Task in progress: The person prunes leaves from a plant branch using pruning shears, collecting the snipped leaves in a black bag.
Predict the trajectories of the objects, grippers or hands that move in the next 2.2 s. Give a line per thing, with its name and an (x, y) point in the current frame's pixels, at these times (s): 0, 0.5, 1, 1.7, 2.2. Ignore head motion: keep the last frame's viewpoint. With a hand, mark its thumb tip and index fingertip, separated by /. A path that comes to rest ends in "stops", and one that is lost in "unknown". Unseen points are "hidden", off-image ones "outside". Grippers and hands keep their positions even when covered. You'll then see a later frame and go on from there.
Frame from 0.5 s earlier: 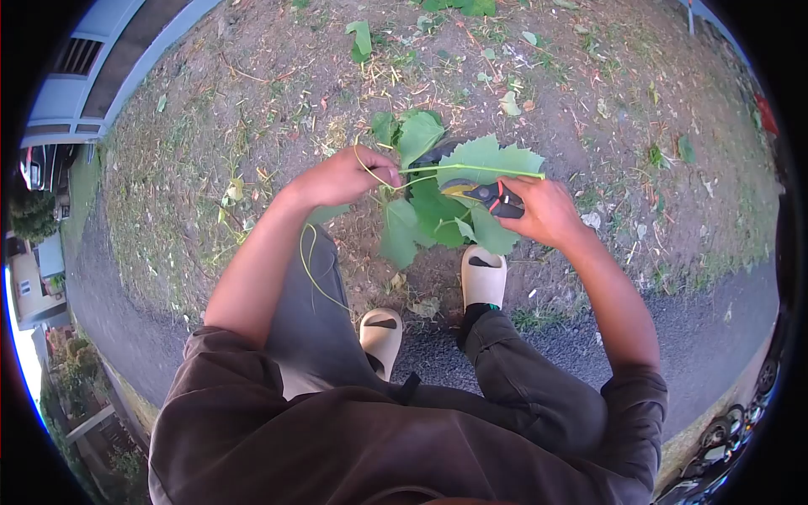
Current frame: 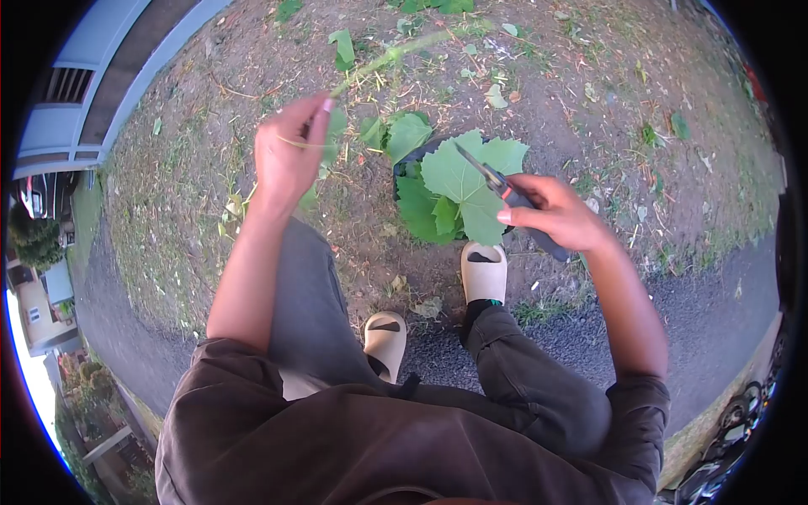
dark-handled pruning shears: (513, 197) (467, 217) (457, 218) (450, 239) (475, 217)
leafy green vine branch: (322, 109) (368, 173) (361, 178) (371, 177) (370, 187)
left hand: (328, 105)/(329, 95) (386, 179)/(391, 169) (377, 179)/(379, 169) (388, 179)/(397, 172) (360, 189)/(373, 184)
right hand: (501, 225)/(501, 202) (459, 205)/(450, 224) (445, 212)/(444, 228) (432, 245)/(437, 237) (470, 203)/(460, 218)

